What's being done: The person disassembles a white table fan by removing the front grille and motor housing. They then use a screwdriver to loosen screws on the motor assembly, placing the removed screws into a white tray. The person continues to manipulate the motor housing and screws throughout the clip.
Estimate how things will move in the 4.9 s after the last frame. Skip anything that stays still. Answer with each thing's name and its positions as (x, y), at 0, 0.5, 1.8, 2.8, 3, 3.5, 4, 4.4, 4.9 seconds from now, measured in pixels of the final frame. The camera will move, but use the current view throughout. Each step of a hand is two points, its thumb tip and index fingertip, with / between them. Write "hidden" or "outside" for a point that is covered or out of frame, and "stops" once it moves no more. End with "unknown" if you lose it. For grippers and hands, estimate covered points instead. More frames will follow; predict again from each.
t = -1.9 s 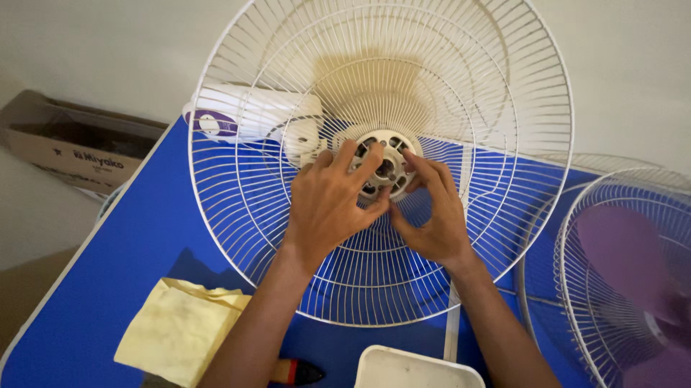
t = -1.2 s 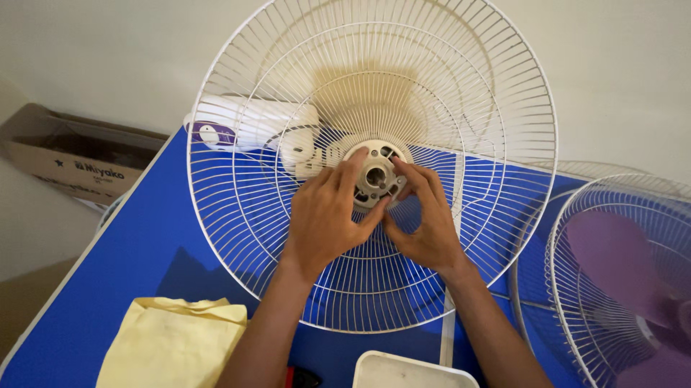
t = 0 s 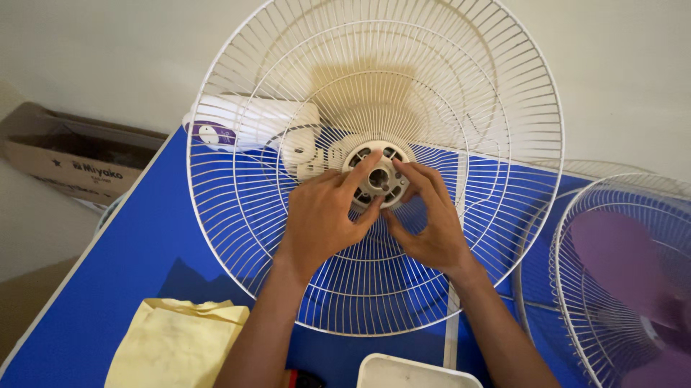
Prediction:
left hand: (378, 202)/(374, 154) (380, 203)/(380, 151) (371, 184)/(367, 164) (355, 175)/(352, 193) (356, 173)/(353, 190) (354, 172)/(354, 184) (342, 166)/(352, 158) (341, 168)/(348, 152) (342, 166)/(349, 151)
right hand: (385, 218)/(398, 161) (384, 217)/(397, 161) (376, 200)/(400, 157) (374, 203)/(393, 156) (395, 191)/(388, 154) (384, 195)/(381, 161) (375, 196)/(378, 158) (369, 201)/(387, 155) (380, 194)/(373, 158)

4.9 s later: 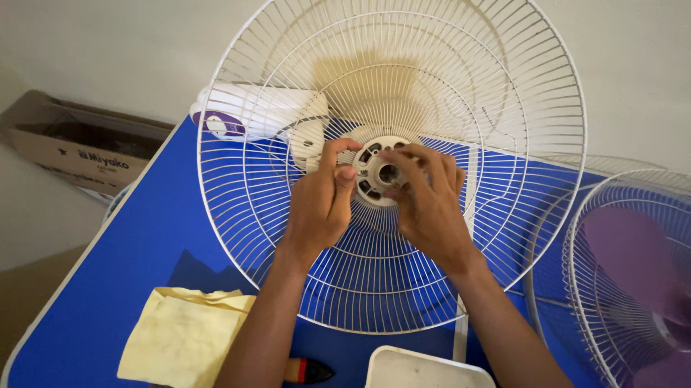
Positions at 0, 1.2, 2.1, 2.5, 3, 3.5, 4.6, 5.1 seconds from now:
left hand: (350, 164)/(358, 147) (358, 169)/(367, 150) (356, 170)/(365, 146) (377, 202)/(380, 151) (393, 195)/(368, 157) (373, 206)/(363, 192) (379, 207)/(365, 170) (378, 207)/(372, 150)
right hand: (389, 192)/(383, 155) (375, 197)/(398, 154) (397, 193)/(393, 157) (408, 180)/(409, 161) (397, 212)/(389, 152) (412, 172)/(408, 141) (423, 175)/(416, 141) (419, 180)/(417, 142)

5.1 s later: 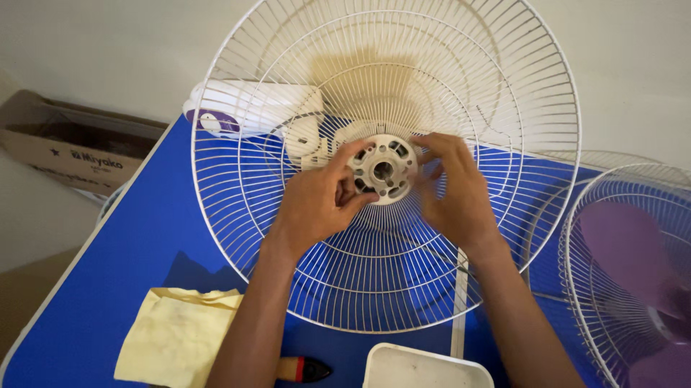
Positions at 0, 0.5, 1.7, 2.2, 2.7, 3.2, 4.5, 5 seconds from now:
left hand: (375, 203)/(370, 146) (376, 202)/(363, 163) (373, 199)/(379, 155) (368, 203)/(375, 156) (371, 201)/(376, 159) (361, 195)/(373, 150) (350, 172)/(365, 138) (210, 100)/(180, 99)
right hand: (417, 176)/(414, 138) (419, 170)/(412, 135) (389, 202)/(397, 156) (389, 197)/(400, 150) (388, 197)/(406, 136) (390, 199)/(409, 137) (383, 196)/(409, 141) (378, 189)/(395, 149)

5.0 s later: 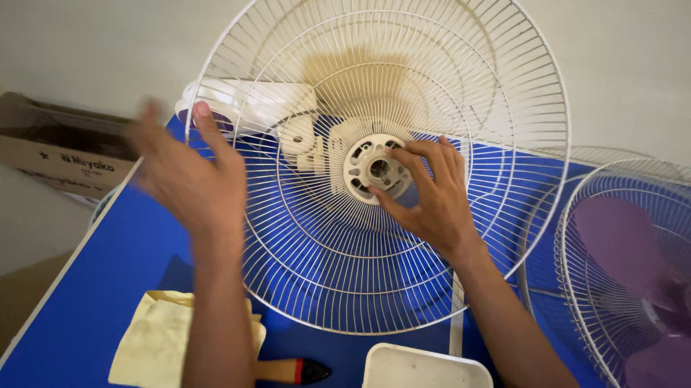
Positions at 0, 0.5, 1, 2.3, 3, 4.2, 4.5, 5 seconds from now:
grey plastic lock nut: (381, 169) (382, 176) (387, 197) (442, 235) (437, 271) outside outside outside
white wire rear fan grille: (377, 154) (379, 155) (379, 156) (384, 181) (380, 178) (393, 199) (393, 199) (379, 189)
left hand: (198, 110)/(167, 110) (208, 106)/(216, 135) (205, 106)/(214, 133) (229, 119)/(223, 132) (415, 229)/(419, 201) outside (304, 331)/(259, 314) (252, 272)/(249, 243)
right hand: (374, 194)/(391, 155) (367, 198)/(379, 152) (378, 214)/(372, 194) (427, 231)/(429, 214) (432, 270)/(430, 247) outside (502, 322)/(553, 301) (494, 285)/(499, 262)

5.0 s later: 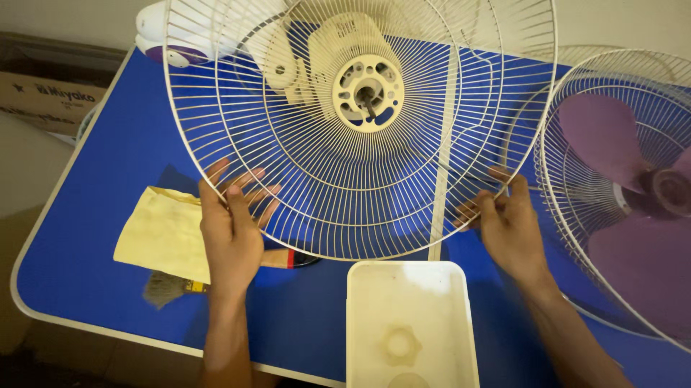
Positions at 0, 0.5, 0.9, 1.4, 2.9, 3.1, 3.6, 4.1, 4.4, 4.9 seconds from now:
white wire rear fan grille: (366, 92) (367, 75) (359, 65) (360, 68) (394, 67) (461, 75) outside outside outside outside
left hand: (234, 187)/(229, 159) (237, 169)/(230, 140) (233, 158)/(227, 130) (214, 152)/(219, 133) (170, 124)/(219, 68) (183, 91)/(245, 35) (528, 84)/(531, 47) (599, 97)/(600, 79) (581, 107)/(577, 91) (565, 123)/(566, 99)
right hand: (483, 194)/(490, 173) (475, 174)/(472, 159) (468, 167)/(462, 153) (474, 155)/(464, 148) (549, 184)/(535, 188) (645, 207)/(613, 205) outside outside outside outside

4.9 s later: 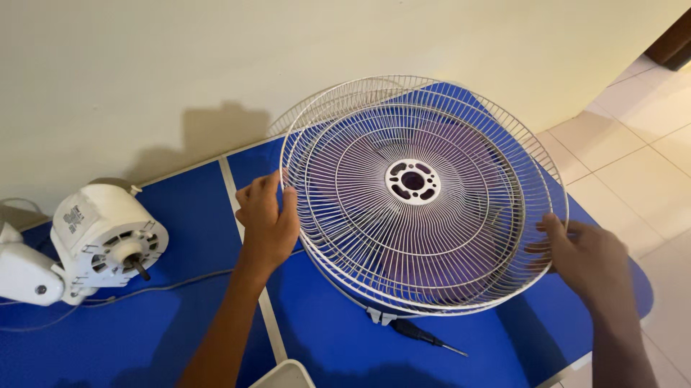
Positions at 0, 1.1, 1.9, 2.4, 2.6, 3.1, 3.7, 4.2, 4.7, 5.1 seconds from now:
white wire rear fan grille: (416, 184) (356, 193) stops
white fan motor and base: (43, 283) (43, 283) (41, 274) (36, 277) (32, 279) (30, 286) (47, 270) (37, 326) (48, 324) (51, 330)
left hand: (292, 191)/(286, 171) (88, 294)/(74, 267) (6, 299)/(11, 295) (17, 296)/(46, 280) (9, 296)/(37, 282) outside/(18, 293) outside/(21, 305) outside outside/(8, 322) outside
right hand: (550, 221)/(551, 237) (193, 270)/(188, 260) (144, 268)/(126, 200) (137, 267)/(119, 202) (134, 280)/(124, 205) (144, 307)/(104, 226) (144, 304)/(142, 221) (154, 256)/(148, 227) (171, 227)/(135, 222) (168, 254)/(140, 237)

